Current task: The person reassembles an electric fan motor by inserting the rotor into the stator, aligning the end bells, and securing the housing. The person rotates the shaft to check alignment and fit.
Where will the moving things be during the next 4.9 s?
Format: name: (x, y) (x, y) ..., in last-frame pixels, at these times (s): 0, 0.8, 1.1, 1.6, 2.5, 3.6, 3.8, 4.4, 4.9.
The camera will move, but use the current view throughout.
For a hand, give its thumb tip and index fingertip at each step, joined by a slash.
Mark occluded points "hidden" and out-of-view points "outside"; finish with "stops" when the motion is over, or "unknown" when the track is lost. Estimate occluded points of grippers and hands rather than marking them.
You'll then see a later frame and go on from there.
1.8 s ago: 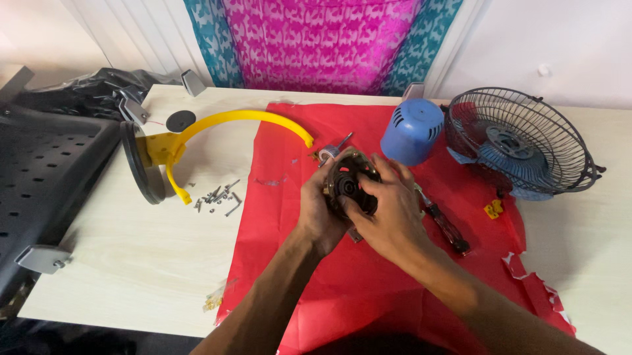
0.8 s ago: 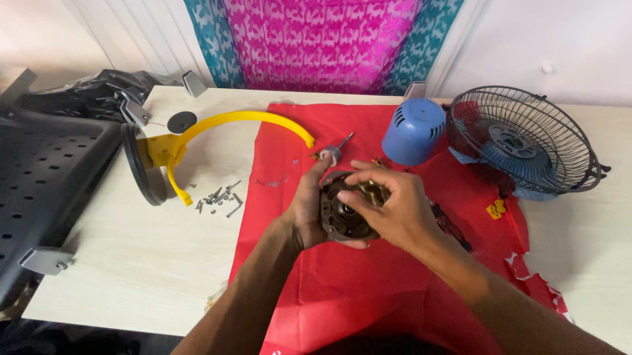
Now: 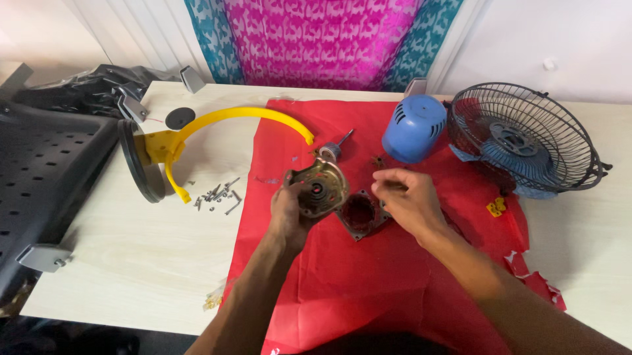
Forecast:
notched dark metal motor end bell: (317, 189) (298, 202) (318, 208) (322, 203) (316, 194) (307, 196) (308, 200) (308, 210) (314, 225)
brass-coloured metal motor end bell: (394, 186) (394, 186) (394, 186) (394, 186) (394, 186) (394, 186) (395, 192) (394, 185) (357, 169)
square stator with copper windings: (360, 213) (354, 216) (358, 221) (362, 224) (394, 179) (355, 231) (359, 234) stops
left hand: (309, 184)/(312, 172) (287, 204)/(288, 198) (307, 206)/(306, 200) (308, 204)/(304, 197) (275, 178)/(311, 170) (326, 212)/(285, 156) (324, 212)/(289, 161) (322, 226)/(292, 173) (333, 164)/(338, 156)
right hand: (374, 186)/(373, 176) (351, 231)/(355, 193) (351, 237)/(364, 199) (361, 250)/(364, 210) (430, 155)/(376, 174) (343, 236)/(360, 207) (375, 198)/(380, 192) (387, 197)/(392, 196) (395, 154)/(379, 153)

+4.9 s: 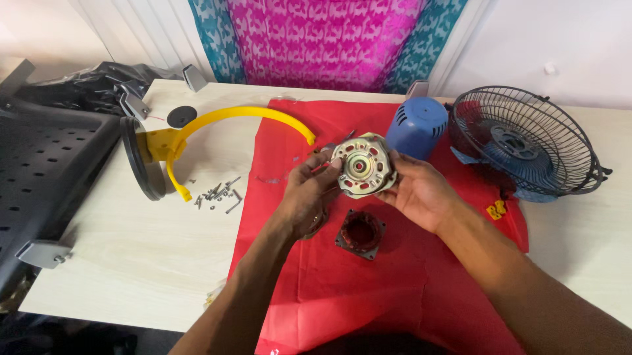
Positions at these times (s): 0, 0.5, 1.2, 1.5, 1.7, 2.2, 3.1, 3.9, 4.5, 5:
notched dark metal motor end bell: (315, 224) (315, 224) (315, 224) (315, 224) (315, 224) (315, 224) (315, 224) (305, 189) (317, 195) (301, 204)
brass-coloured metal motor end bell: (361, 166) (368, 158) (366, 166) (366, 160) (366, 155) (364, 160) (381, 188) (398, 181) (391, 187) (385, 191)
left hand: (334, 164)/(339, 155) (341, 153)/(352, 146) (359, 164)/(365, 162) (356, 161)/(366, 168) (328, 155)/(355, 165) (328, 149)/(347, 152) (318, 162)/(325, 162) (286, 165)/(311, 177) (288, 166)/(328, 175) (283, 182)/(312, 191)
right hand: (396, 154)/(380, 153) (402, 145)/(388, 146) (384, 145)/(384, 134) (365, 159)/(373, 138) (357, 165)/(389, 122) (343, 194)/(405, 96) (375, 158)/(370, 166) (418, 152)/(385, 165) (390, 158)/(383, 170) (371, 202)/(386, 165)

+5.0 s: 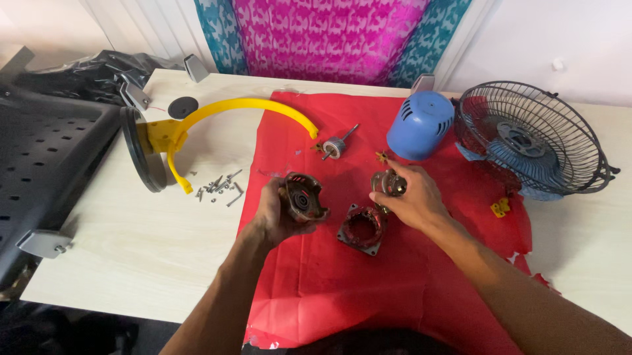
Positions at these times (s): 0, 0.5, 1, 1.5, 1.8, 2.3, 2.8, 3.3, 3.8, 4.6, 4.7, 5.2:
notched dark metal motor end bell: (303, 198) (301, 196) (297, 205) (293, 199) (300, 197) (324, 199) (331, 196) (331, 197) (326, 192) stops
brass-coloured metal motor end bell: (388, 186) (391, 193) (408, 192) stops
square stator with copper windings: (362, 229) (362, 229) (357, 222) (361, 215) (374, 184) (357, 183) (351, 184) (351, 188) (346, 183) (345, 178) stops
left hand: (285, 176)/(314, 186) (275, 171)/(316, 190) (277, 180)/(312, 186) (271, 176)/(302, 181) (277, 174)/(307, 181) (305, 170)/(338, 183) (320, 163)/(357, 175) (319, 163)/(355, 176) (311, 159)/(349, 170) (316, 156)/(353, 166) stops
right hand: (374, 198)/(390, 160) (380, 202)/(391, 174) (345, 246)/(346, 187) (352, 235)/(356, 204) (390, 161)/(357, 177) (356, 176)/(352, 175) (342, 187)/(351, 169) (339, 199)/(349, 170) (336, 195)/(346, 168) (333, 184)/(347, 165) stops

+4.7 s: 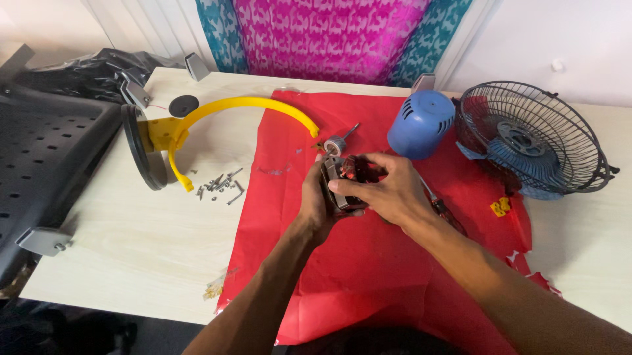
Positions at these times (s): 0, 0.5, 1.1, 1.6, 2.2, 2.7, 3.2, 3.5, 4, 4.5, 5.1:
notched dark metal motor end bell: (329, 192) (332, 191) (333, 185) (340, 216) (345, 220) (342, 222) stops
brass-coloured metal motor end bell: (410, 193) (410, 193) (410, 193) (410, 193) (410, 193) (410, 193) (392, 196) (394, 195) (409, 167) (380, 176) (347, 195)
square stator with copper windings: (347, 179) (358, 181) (365, 177) (360, 197) (362, 202) (354, 205) (347, 206) (341, 213) stops
left hand: (317, 157)/(356, 166) (320, 154)/(359, 168) (309, 151)/(359, 162) (348, 185)/(359, 187) (357, 197)/(354, 201) (347, 195)/(345, 200) (342, 195)/(333, 194) (330, 181)/(320, 183) (319, 179)/(317, 175) (321, 182)/(322, 178) (334, 185)/(333, 191)
right hand: (336, 188)/(349, 170) (336, 185)/(348, 166) (336, 198)/(367, 157) (342, 219)/(363, 185) (346, 225)/(366, 194) (351, 233)/(363, 184) (382, 208)/(399, 171) (384, 202)/(404, 173) (426, 151)/(384, 157) (372, 156)/(372, 159) (329, 216)/(349, 182)

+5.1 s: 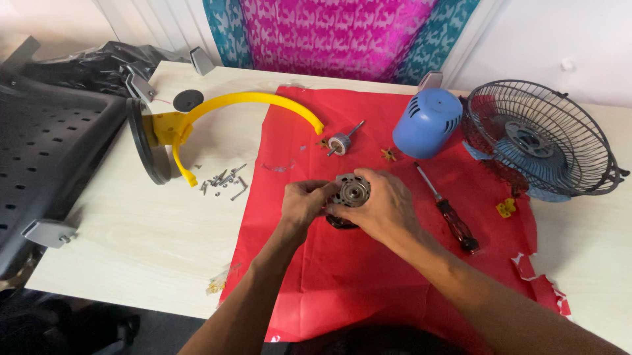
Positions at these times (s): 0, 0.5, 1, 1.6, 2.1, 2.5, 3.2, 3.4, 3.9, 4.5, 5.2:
notched dark metal motor end bell: (342, 223) (342, 223) (342, 223) (342, 223) (352, 218) (351, 216) (344, 197) (330, 195) (302, 204) stops
brass-coloured metal motor end bell: (351, 192) (348, 196) (352, 194) (356, 190) (396, 190) (386, 193) (405, 188) stops
square stator with copper windings: (342, 216) (342, 216) (342, 216) (342, 216) (352, 200) (354, 200) (368, 199) (365, 195) (366, 192) (355, 212) (363, 203)
left hand: (337, 182)/(336, 188) (332, 185)/(330, 189) (336, 185)/(332, 190) (324, 173)/(328, 186) (351, 231)/(333, 174) (354, 221)/(341, 182) (346, 230)/(337, 169) (347, 216)/(343, 170) (297, 195)/(300, 185) (292, 194)/(287, 187) (336, 163)/(321, 126)
right hand: (332, 213)/(352, 180) (333, 217)/(353, 178) (338, 214)/(359, 171) (344, 203)/(367, 167) (385, 203)/(406, 176) (374, 206)/(377, 163) (356, 225)/(355, 187) (356, 215)/(351, 184) (370, 197)/(365, 182) (359, 234)/(353, 195) (356, 236)/(355, 186)

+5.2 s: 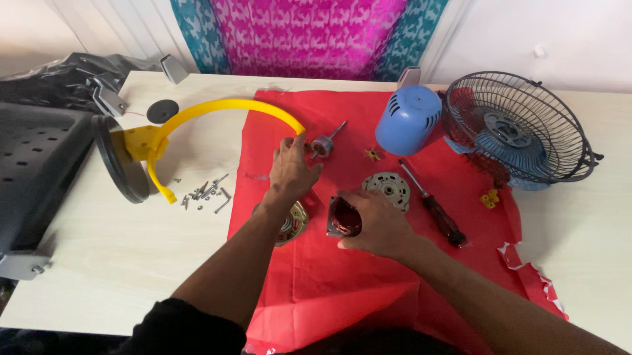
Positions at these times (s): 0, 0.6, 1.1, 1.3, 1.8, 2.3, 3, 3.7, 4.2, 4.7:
square stator with copper windings: (345, 217) (349, 208) (352, 209) (348, 212) (340, 248) stops
rotor with steel shaft: (322, 146) (326, 145) (326, 159) (322, 160) (348, 206) (366, 207) (374, 198) (359, 192) stops
small yellow-brown plastic impeller: (307, 147) hidden hidden hidden (349, 221) (348, 222) (323, 190) (329, 191) (325, 188) (345, 186)
left hand: (320, 168)/(302, 131) (333, 159)/(322, 139) (330, 174)/(327, 159) (330, 162)/(325, 157) (356, 211)/(357, 196) (348, 211)/(347, 199) (316, 191)/(322, 186) (322, 193)/(327, 186) (330, 197)/(328, 182) (340, 196)/(335, 179)
right hand: (342, 244)/(340, 192) (340, 238)/(342, 189) (343, 236)/(344, 194) (339, 226)/(346, 192) (350, 183)/(344, 198) (382, 164)/(361, 185) (382, 178)/(367, 179) (365, 175)/(363, 170) (362, 176)/(362, 172) (370, 171)/(360, 172)

